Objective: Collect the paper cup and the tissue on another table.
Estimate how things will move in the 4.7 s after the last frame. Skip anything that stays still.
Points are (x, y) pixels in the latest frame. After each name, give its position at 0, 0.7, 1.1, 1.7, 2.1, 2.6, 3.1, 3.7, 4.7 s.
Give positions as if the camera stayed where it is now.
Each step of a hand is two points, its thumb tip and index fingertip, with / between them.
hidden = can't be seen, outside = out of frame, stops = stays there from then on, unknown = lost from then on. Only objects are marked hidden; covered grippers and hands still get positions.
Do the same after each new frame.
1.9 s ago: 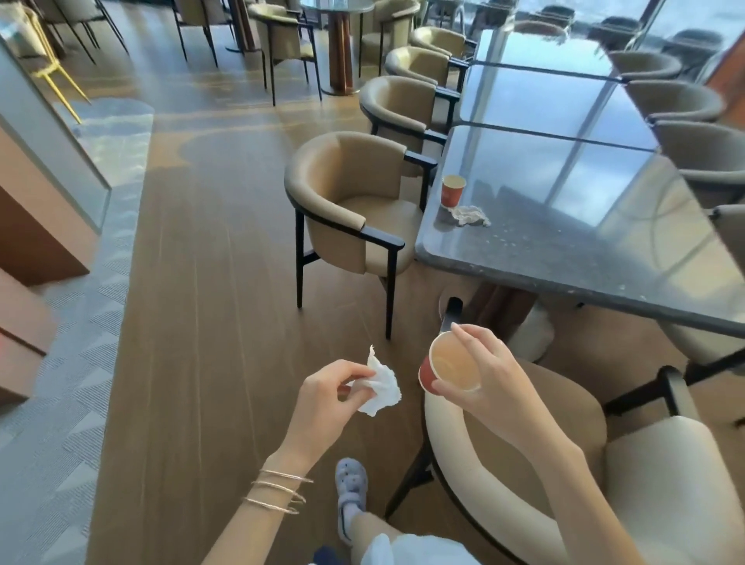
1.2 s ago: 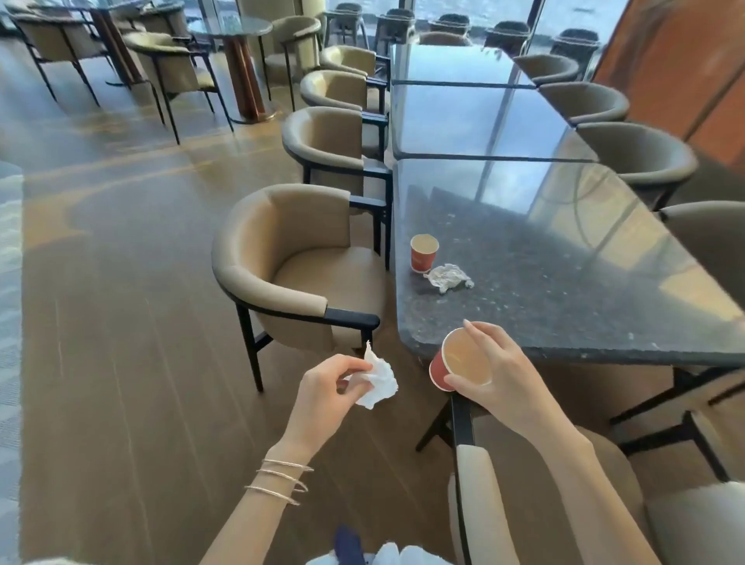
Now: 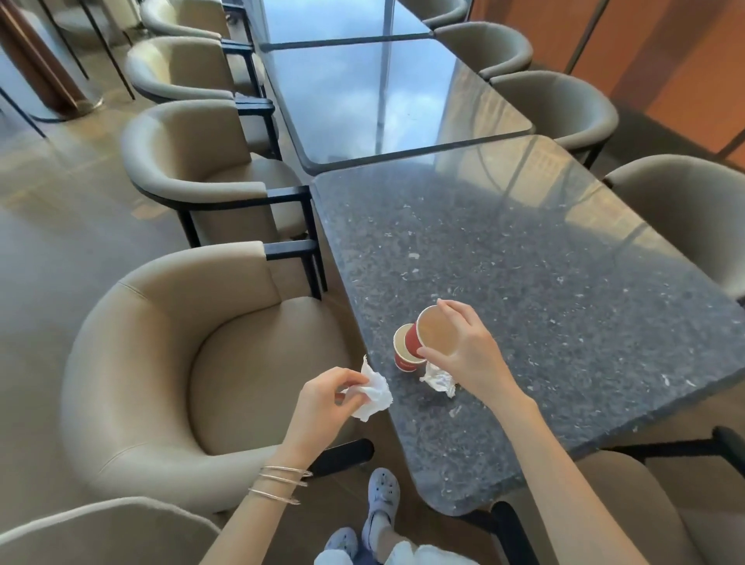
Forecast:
red paper cup: (434, 332) (411, 351) (489, 365) (509, 394) (506, 396) (515, 406) (533, 412) (533, 408) (529, 405)
crumpled white tissue: (370, 393) (369, 368) (421, 349) (444, 364) (445, 368) (466, 357) (480, 381) (481, 392) (472, 392)
red paper cup: (406, 350) (444, 360) (469, 367) (487, 395) (490, 399) (493, 405) (509, 409) hidden hidden
crumpled white tissue: (439, 379) (439, 379) (439, 379) (456, 368) (456, 372) (475, 361) (488, 386) (487, 393) (475, 394)
left hand: (363, 395)/(368, 384) (362, 370)/(366, 359) (417, 355)/(421, 347) (450, 387)/(452, 374) (447, 392)/(459, 371) (462, 369)/(472, 356) (477, 397)/(486, 392) (475, 408)/(489, 395) (465, 399)/(480, 391)
right hand: (418, 349)/(439, 299) (399, 368)/(410, 325) (470, 376)/(496, 338) (491, 404)/(517, 369) (487, 406)/(514, 371) (498, 417)/(523, 382) (514, 421)/(542, 387) (515, 419)/(538, 383) (509, 417)/(533, 380)

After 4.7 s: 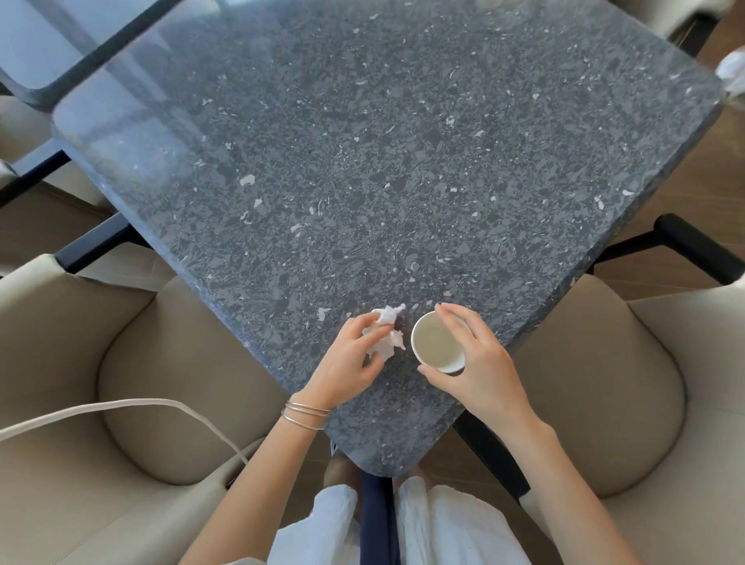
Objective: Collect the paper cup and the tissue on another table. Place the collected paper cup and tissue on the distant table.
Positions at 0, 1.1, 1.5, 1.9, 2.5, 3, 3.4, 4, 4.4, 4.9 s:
red paper cup: (439, 341) (419, 356) (467, 500) outside outside outside hidden hidden hidden hidden
crumpled white tissue: (380, 334) (371, 358) (382, 421) outside outside outside outside outside outside outside
red paper cup: hidden hidden (428, 484) outside outside outside outside hidden hidden hidden
crumpled white tissue: (388, 330) (366, 366) (366, 508) outside outside outside hidden hidden hidden hidden
left hand: (374, 348)/(389, 328) (370, 368)/(373, 352) (380, 432)/(394, 413) outside outside outside outside outside outside outside
right hand: (420, 367)/(436, 304) (398, 374)/(424, 320) (431, 505)/(497, 456) outside outside outside unknown

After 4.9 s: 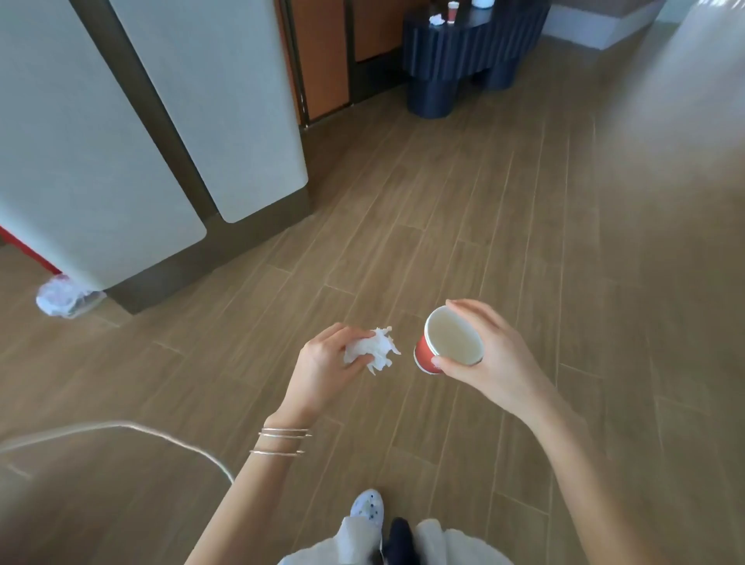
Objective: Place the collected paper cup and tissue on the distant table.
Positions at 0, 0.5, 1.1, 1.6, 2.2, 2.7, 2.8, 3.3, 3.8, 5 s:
red paper cup: (451, 338) (456, 243) (474, 148) (465, 82) (474, 47) (475, 25) (473, 21) outside outside outside
crumpled white tissue: (369, 348) (392, 257) (428, 170) (428, 101) (444, 61) (448, 38) (447, 36) (444, 7) outside outside
red paper cup: (426, 355) (438, 251) (463, 152) (454, 84) (466, 48) (468, 26) (466, 21) outside outside outside
crumpled white tissue: (381, 348) (401, 254) (435, 166) (435, 97) (450, 57) (453, 34) (452, 32) (449, 3) outside outside
left hand: (368, 357)/(370, 335) (394, 255)/(397, 238) (431, 161)/(433, 149) (430, 93)/(433, 80) (446, 52)/(448, 43) (450, 30)/(452, 21) (449, 27)/(451, 19) outside outside outside
right hand: (433, 359)/(445, 299) (442, 241)/(451, 208) (467, 140)/(471, 119) (457, 72)/(462, 56) (469, 37)/(473, 25) (471, 15)/(473, 5) (469, 9)/(471, 2) outside outside outside

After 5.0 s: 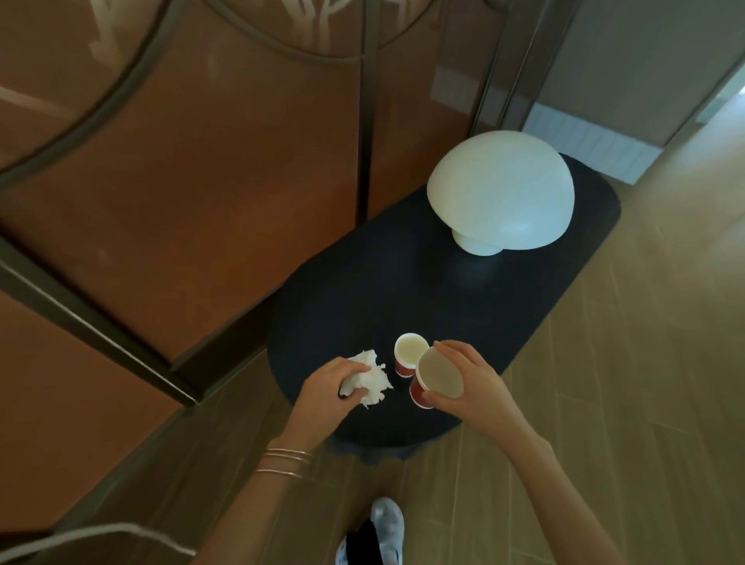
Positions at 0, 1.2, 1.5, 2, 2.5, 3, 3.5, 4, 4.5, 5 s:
red paper cup: (439, 374) (408, 359) (409, 352) (410, 353) (410, 353) (410, 353) (410, 353) hidden hidden hidden
red paper cup: (419, 394) hidden hidden (407, 371) (407, 371) (407, 371) (407, 371) hidden hidden hidden
left hand: (366, 389)/(369, 370) (362, 378)/(368, 361) (359, 364)/(364, 342) (383, 345)/(382, 312) (433, 416)/(440, 376) outside/(584, 532) outside unknown
right hand: (420, 395)/(433, 341) (397, 366)/(407, 331) (400, 352)/(411, 321) (433, 344)/(448, 306) (483, 452)/(501, 404) outside outside unknown

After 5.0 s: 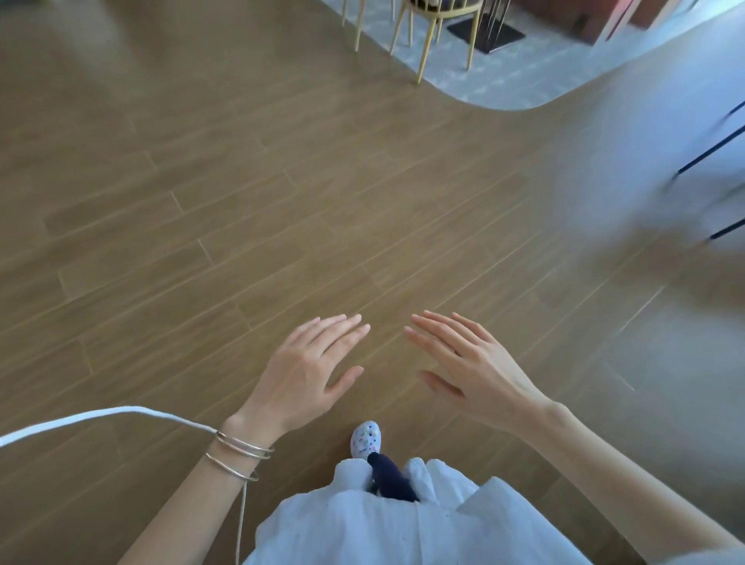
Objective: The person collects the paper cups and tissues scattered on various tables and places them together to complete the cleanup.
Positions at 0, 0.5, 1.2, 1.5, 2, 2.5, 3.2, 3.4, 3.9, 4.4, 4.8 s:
left hand: (362, 364)/(365, 327) (421, 226)/(427, 202) (507, 78)/(509, 60) (500, 54)/(506, 43) outside outside outside outside outside outside outside
right hand: (421, 372)/(409, 328) (471, 234)/(469, 197) (539, 83)/(537, 60) (524, 67)/(524, 45) outside outside outside outside outside outside outside

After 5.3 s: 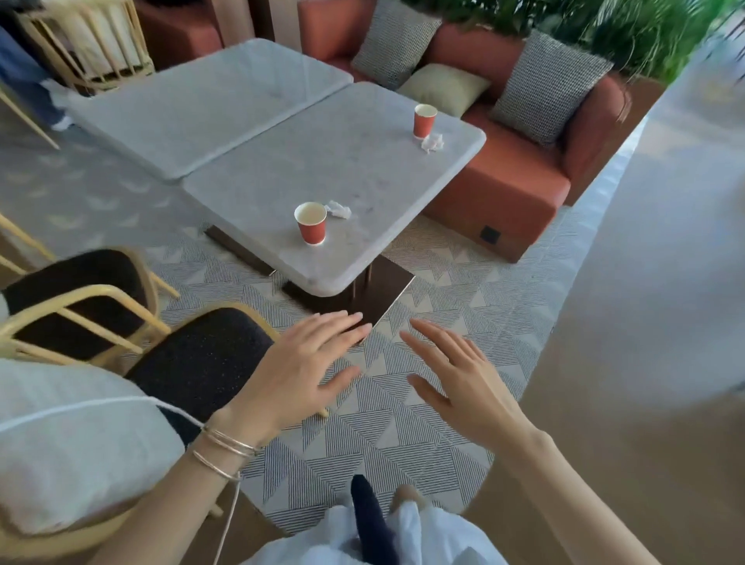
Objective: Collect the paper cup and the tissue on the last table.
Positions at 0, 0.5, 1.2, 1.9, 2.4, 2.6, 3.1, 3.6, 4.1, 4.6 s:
red paper cup: (311, 222) (311, 222) (311, 222) (318, 225) (324, 209) (337, 198) (390, 194) (461, 169) (443, 134) (429, 93)
small crumpled white tissue: (339, 210) (339, 210) (339, 210) (333, 210) (355, 198) (371, 181) (424, 172) (501, 155) (483, 126) (463, 106)
left hand: (360, 366)/(368, 323) (357, 239)/(356, 221) (327, 204)/(319, 196) (330, 226)/(322, 203) (328, 215)/(328, 190) (343, 204)/(341, 180) (401, 199)/(396, 174) (475, 174)/(469, 146) (457, 139)/(452, 113) (439, 97)/(435, 74)
right hand: (409, 372)/(404, 332) (394, 245)/(386, 225) (360, 200)/(349, 188) (341, 212)/(333, 213) (358, 200)/(353, 196) (374, 184)/(370, 180) (428, 174)/(425, 169) (502, 158)/(498, 153) (489, 130)/(485, 124) (463, 107)/(459, 104)

